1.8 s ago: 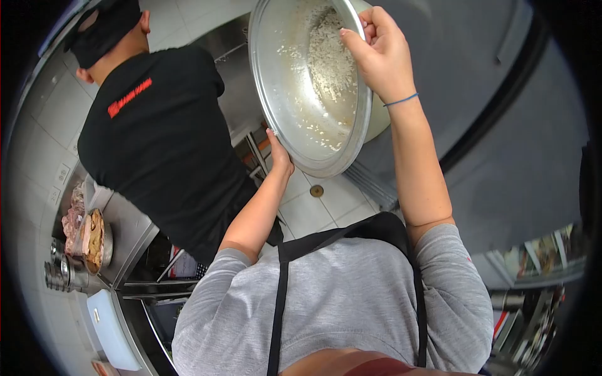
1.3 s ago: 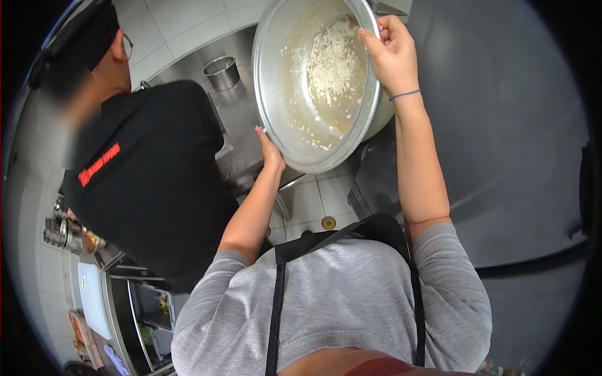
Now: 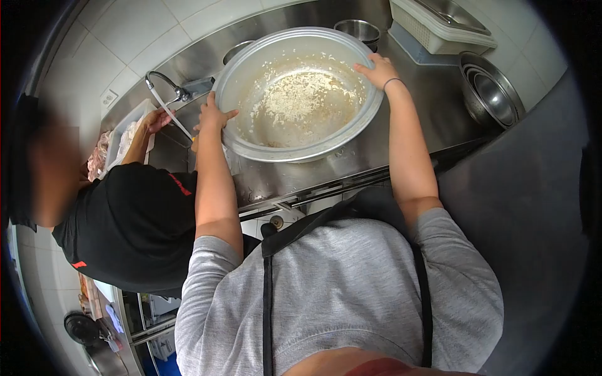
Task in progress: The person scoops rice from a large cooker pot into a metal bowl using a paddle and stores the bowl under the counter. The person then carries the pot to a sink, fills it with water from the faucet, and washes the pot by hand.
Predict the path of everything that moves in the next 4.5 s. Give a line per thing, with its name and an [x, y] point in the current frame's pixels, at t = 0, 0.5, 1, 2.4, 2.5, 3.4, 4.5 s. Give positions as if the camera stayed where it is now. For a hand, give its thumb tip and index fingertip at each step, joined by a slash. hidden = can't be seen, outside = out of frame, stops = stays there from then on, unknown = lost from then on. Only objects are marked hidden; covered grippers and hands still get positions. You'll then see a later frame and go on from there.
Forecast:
large metal rice cooker pot: [299, 95] [293, 98] [291, 104] [292, 104] [289, 104] [289, 76] [290, 78]
chrome gooseneck faucet: [167, 81] [167, 81] [167, 81] [167, 81] [167, 81] [196, 60] [196, 60]
stack of steel cups: [357, 35] [357, 35] [365, 37] [417, 46] stops
left hand: [237, 113]/[212, 93] [230, 98]/[204, 90] [224, 98]/[205, 93] [217, 107]/[207, 110] [211, 102]/[204, 103] [192, 56]/[184, 62] [205, 86]/[198, 80]
right hand: [355, 66]/[371, 57] [329, 44]/[341, 34] [345, 30]/[352, 39] [315, 48]/[315, 38] [320, 47]/[321, 36] [351, 50]/[355, 39] [355, 54]/[349, 43]

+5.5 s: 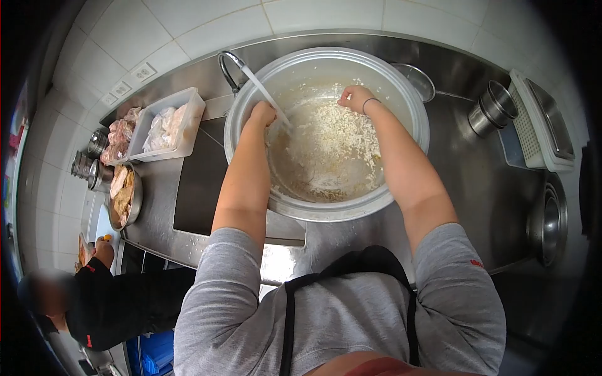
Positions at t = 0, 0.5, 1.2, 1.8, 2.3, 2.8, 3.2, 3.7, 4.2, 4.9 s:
left hand: [279, 111]/[279, 116] [278, 99]/[277, 105] [323, 107]/[323, 113] [320, 103]/[320, 95] [317, 96]/[320, 98] [315, 99]/[314, 99] [313, 103]/[314, 102] [314, 105]/[312, 103] [312, 104]/[314, 103] [293, 123]/[290, 122]
right hand: [339, 106]/[344, 103] [329, 124]/[330, 123] [321, 110]/[329, 119] [315, 91]/[318, 116] [315, 91]/[318, 114] [313, 102]/[324, 118] [313, 105]/[326, 119] [314, 107]/[325, 116] [313, 105]/[326, 118] [322, 132]/[325, 130]

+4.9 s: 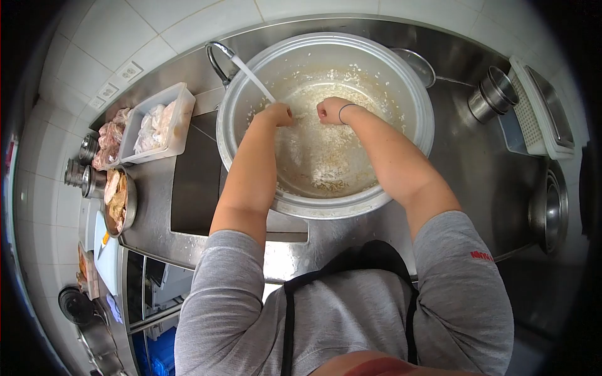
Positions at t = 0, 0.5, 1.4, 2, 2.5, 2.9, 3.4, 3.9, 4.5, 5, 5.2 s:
left hand: [290, 113]/[286, 113] [285, 114]/[287, 115] [286, 115]/[284, 119] [290, 115]/[286, 115] [291, 114]/[287, 114] [287, 112]/[281, 110] [281, 102]/[283, 100] [280, 99]/[279, 97] [267, 70]/[262, 74] [271, 66]/[267, 70] [270, 67]/[266, 70]
right hand: [321, 122]/[324, 119] [310, 148]/[310, 147] [308, 142]/[303, 141] [311, 145]/[309, 144] [313, 148]/[313, 147] [308, 146]/[300, 122] [268, 130]/[262, 125] [343, 192]/[347, 190] [332, 71]/[334, 71] [305, 190]/[300, 189] [364, 176]/[358, 175]

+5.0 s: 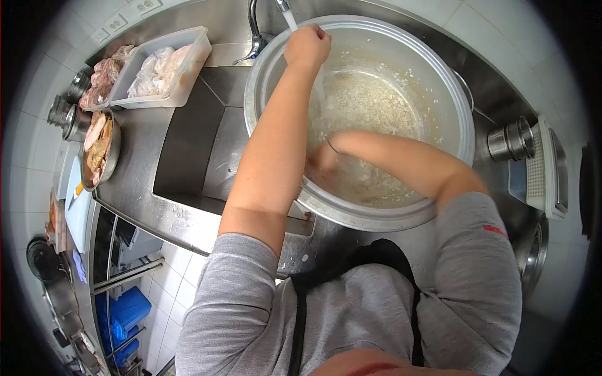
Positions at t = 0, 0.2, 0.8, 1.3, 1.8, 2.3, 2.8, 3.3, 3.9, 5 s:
left hand: [329, 37]/[321, 38] [327, 37]/[319, 39] [338, 45]/[328, 44] [338, 45]/[328, 46] [336, 42]/[327, 43] [339, 51]/[332, 49] [333, 43]/[327, 43] [329, 48]/[322, 48] [328, 53]/[320, 51] [311, 68]/[305, 62]
right hand: [324, 182]/[316, 178] [387, 183]/[379, 178] [346, 80]/[339, 73] [339, 189]/[338, 190] [418, 153]/[420, 152] [360, 73]/[361, 71] [305, 134]/[301, 129] [364, 62]/[371, 60] [367, 203]/[364, 201] [388, 86]/[384, 81]

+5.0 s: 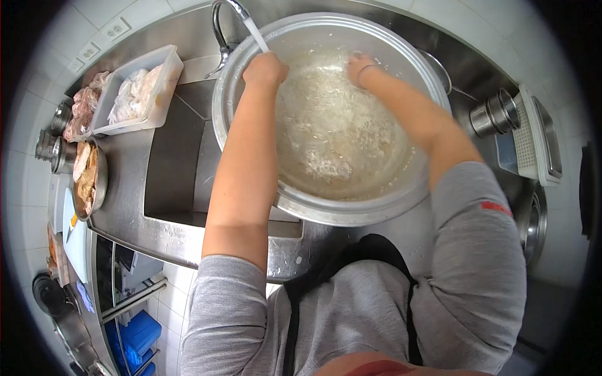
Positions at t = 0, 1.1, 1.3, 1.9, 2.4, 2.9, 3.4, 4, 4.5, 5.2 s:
left hand: [279, 71]/[273, 66] [285, 74]/[282, 75] [306, 93]/[304, 90] [335, 86]/[334, 91] [331, 85]/[335, 88] [330, 79]/[334, 81] [327, 71]/[333, 73] [310, 102]/[306, 105] [299, 113]/[299, 114] [257, 107]/[256, 93]
right hand: [360, 78]/[356, 73] [348, 94]/[351, 89] [339, 94]/[349, 95] [327, 87]/[343, 100] [328, 84]/[342, 101] [326, 79]/[333, 102] [329, 71]/[331, 92] [340, 101]/[339, 104] [342, 103]/[340, 101] [352, 96]/[352, 80]

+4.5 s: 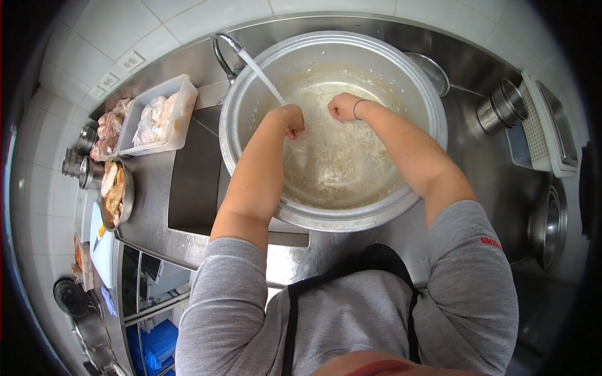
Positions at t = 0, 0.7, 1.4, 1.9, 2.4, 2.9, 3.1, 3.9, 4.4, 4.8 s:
large metal rice cooker pot: [333, 131] [333, 131] [333, 129] [335, 131] [342, 139] [396, 195] [428, 221] [455, 225] [449, 229] [447, 233]
left hand: [300, 130]/[300, 132] [260, 128]/[260, 116] [222, 80]/[222, 74] [194, 96]/[207, 99] [249, 100]/[249, 95] [308, 148]/[303, 133] [361, 167]/[355, 151] [411, 132]/[396, 121] stops
right hand: [339, 117]/[338, 115] [349, 110]/[348, 94] [353, 111]/[353, 96] [353, 110]/[352, 96] [355, 127]/[355, 112] [419, 174]/[419, 156] [442, 197]/[445, 177] [399, 175]/[390, 167] [477, 206]/[475, 201] [414, 288]/[410, 285]

